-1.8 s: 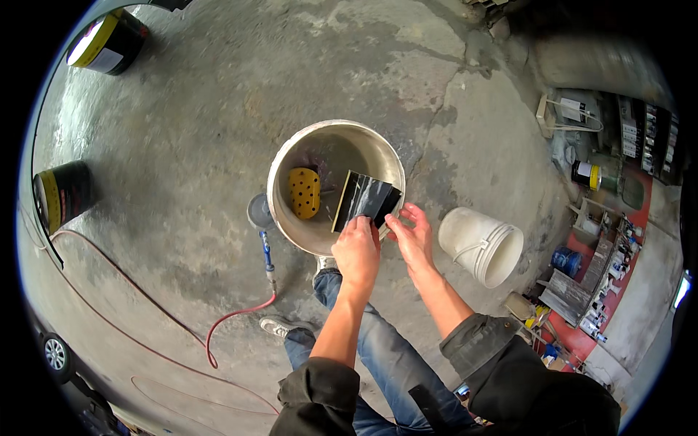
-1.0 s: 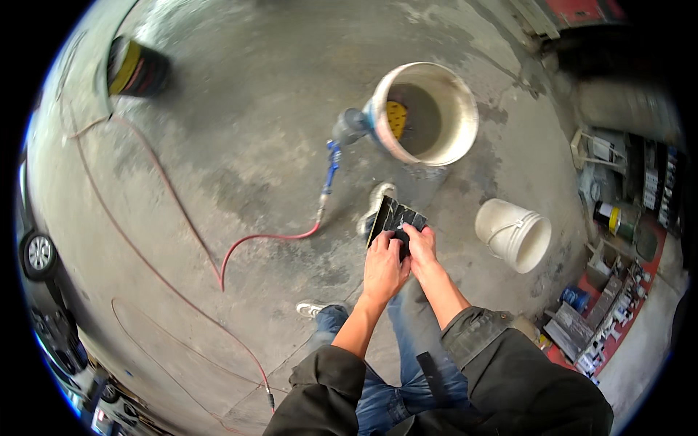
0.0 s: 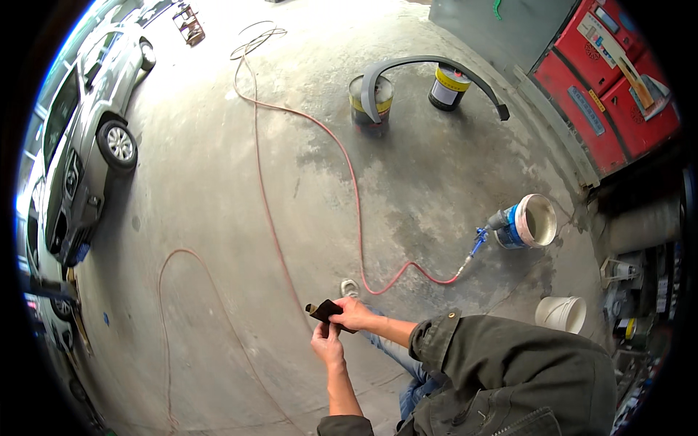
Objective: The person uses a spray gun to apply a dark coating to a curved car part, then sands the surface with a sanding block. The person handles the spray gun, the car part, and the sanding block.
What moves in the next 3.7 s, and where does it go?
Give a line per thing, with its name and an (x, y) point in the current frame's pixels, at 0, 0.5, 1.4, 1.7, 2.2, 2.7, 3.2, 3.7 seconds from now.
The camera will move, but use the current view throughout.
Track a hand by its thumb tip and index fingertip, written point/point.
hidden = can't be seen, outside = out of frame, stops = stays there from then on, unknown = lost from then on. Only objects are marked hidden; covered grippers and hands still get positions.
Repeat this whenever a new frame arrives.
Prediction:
folded black sandpaper sheet: (328, 314) (282, 221) (294, 129) (313, 128) (324, 174) (330, 185) (298, 244) (245, 247)
left hand: (332, 319)/(331, 317) (273, 227)/(274, 230) (289, 125)/(288, 130) (310, 123)/(307, 126) (324, 170)/(321, 172) (329, 183)/(328, 183) (300, 155)/(306, 159) (323, 108)/(329, 109)
right hand: (330, 318)/(324, 312) (289, 232)/(293, 227) (286, 130)/(294, 135) (302, 127)/(309, 132) (314, 173)/(312, 178) (323, 187)/(328, 182) (296, 247)/(301, 247) (245, 254)/(247, 260)

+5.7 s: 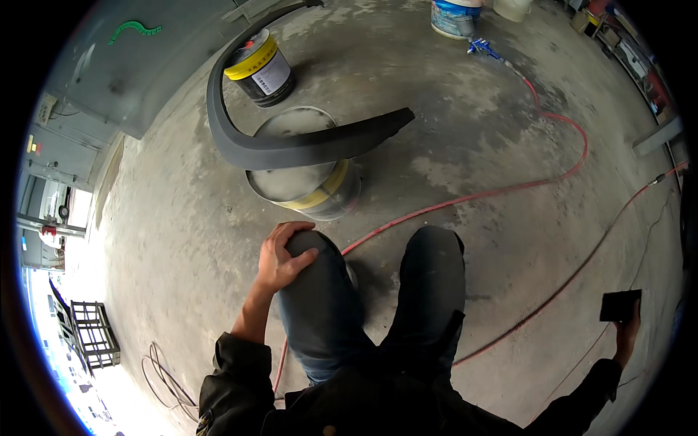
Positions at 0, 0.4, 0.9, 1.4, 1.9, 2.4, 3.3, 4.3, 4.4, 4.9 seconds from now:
folded black sandpaper sheet: (619, 305) (562, 310) (547, 327) (537, 315) (612, 268) (587, 240) (507, 285) (472, 235) (449, 230) (396, 244)
left hand: (313, 255)/(309, 230) (309, 251)/(309, 229) (301, 268)/(292, 260) (298, 258)/(277, 270) (287, 236)/(285, 226) (263, 245)/(265, 229) (268, 266)/(275, 238) (293, 260)/(282, 222) (325, 251)/(318, 215) (367, 236)/(367, 234)
right hand: (632, 304)/(623, 296) (577, 307)/(573, 312) (561, 306)/(562, 308) (554, 299)/(556, 297) (612, 273)/(602, 261) (613, 238)/(592, 233) (522, 264)/(514, 269) (499, 223)/(483, 225) (483, 212)/(462, 213) (404, 249)/(393, 233)

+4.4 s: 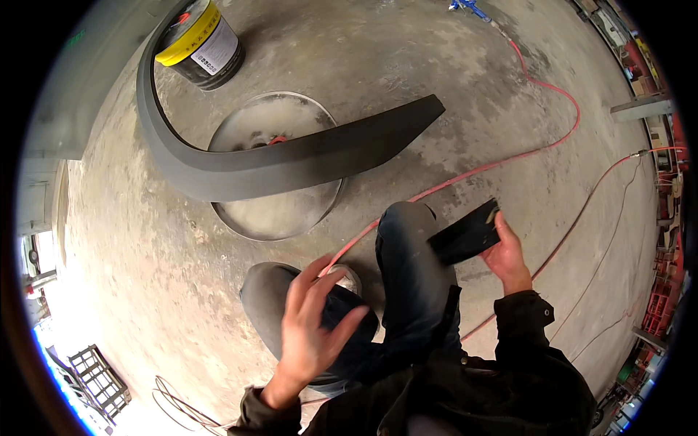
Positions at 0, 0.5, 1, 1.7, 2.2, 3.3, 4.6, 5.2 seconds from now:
folded black sandpaper sheet: (466, 233) (428, 276) (492, 233) (411, 161) (357, 179) (408, 137) (359, 158) (266, 173)
left hand: (357, 312)/(338, 272) (397, 277)/(393, 271) (293, 320)/(274, 292) (221, 125)/(219, 112) (237, 125)/(236, 114) (231, 127)/(234, 129) (241, 123)/(242, 125) (239, 120)/(241, 123)
right hand: (501, 213)/(477, 212) (436, 279)/(418, 257) (500, 238)/(488, 220) (415, 172)/(399, 123) (363, 178)/(341, 149) (406, 150)/(398, 118) (365, 175)/(354, 134) (288, 189)/(276, 145)

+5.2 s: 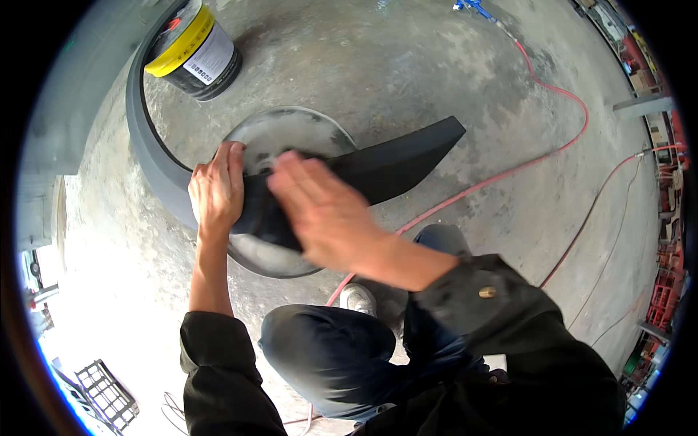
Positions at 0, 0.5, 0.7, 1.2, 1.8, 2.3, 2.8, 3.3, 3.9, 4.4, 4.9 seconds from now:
folded black sandpaper sheet: (273, 207) (374, 183) (350, 192) (374, 186) (381, 195) (400, 204) (406, 199) (402, 197) (309, 239) (295, 245) (526, 182)
left hand: (236, 147)/(239, 148) (232, 148)/(237, 148) (220, 159)/(226, 158) (219, 156)/(226, 157) (228, 152)/(233, 153) (227, 152)/(231, 153) (226, 155)/(230, 153) (223, 155)/(227, 154) (226, 148)/(229, 146) (228, 147)/(232, 145) (216, 154)/(217, 146)
right hand: (298, 224)/(281, 174) (363, 204)/(361, 154) (357, 213)/(341, 165) (378, 214)/(366, 163) (387, 208)/(375, 163) (402, 216)/(378, 183) (397, 232)/(391, 173) (403, 209)/(392, 171) (313, 259)/(286, 215) (306, 261)/(275, 229) (522, 187)/(516, 174)

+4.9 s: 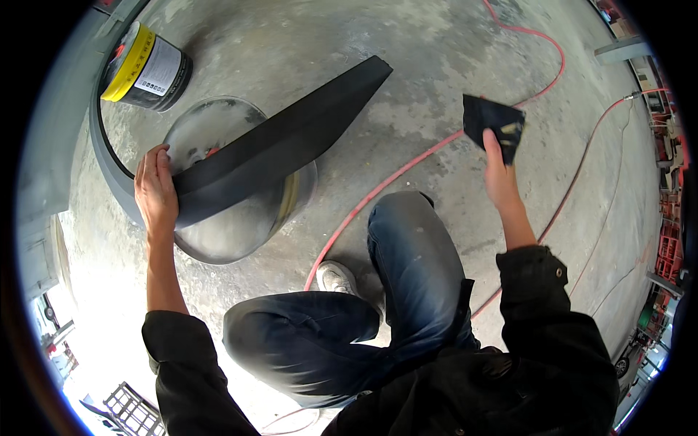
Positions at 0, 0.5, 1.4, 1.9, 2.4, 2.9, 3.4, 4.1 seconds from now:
folded black sandpaper sheet: (494, 125) (494, 153) (360, 266) (364, 245) (341, 249) (363, 163) (326, 153) (306, 157)
left hand: (160, 153)/(163, 145) (345, 214)/(336, 149) (332, 260)/(323, 235) (383, 295)/(387, 277) (310, 228)/(301, 239) (264, 207)/(273, 215) (190, 143)/(190, 163) (189, 139)/(190, 160)
right hand: (488, 131)/(482, 119) (495, 163)/(485, 146) (365, 278)/(346, 247) (357, 286)/(354, 252) (369, 253)/(347, 232) (353, 179)/(343, 167) (353, 161)/(311, 113) (320, 180)/(285, 131)

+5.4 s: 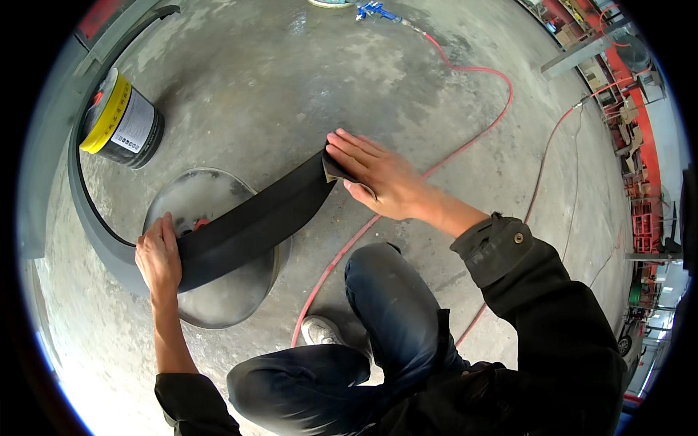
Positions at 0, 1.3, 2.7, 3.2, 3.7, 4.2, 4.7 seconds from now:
folded black sandpaper sheet: (345, 168) (273, 231) (340, 166) (390, 144) (224, 285) (211, 297) (232, 276)
right hand: (349, 189)/(333, 145) (283, 258)/(259, 199) (347, 202)/(325, 155) (390, 164)/(379, 128) (241, 302)/(205, 272) (235, 311)/(197, 284) (245, 296)/(210, 264)

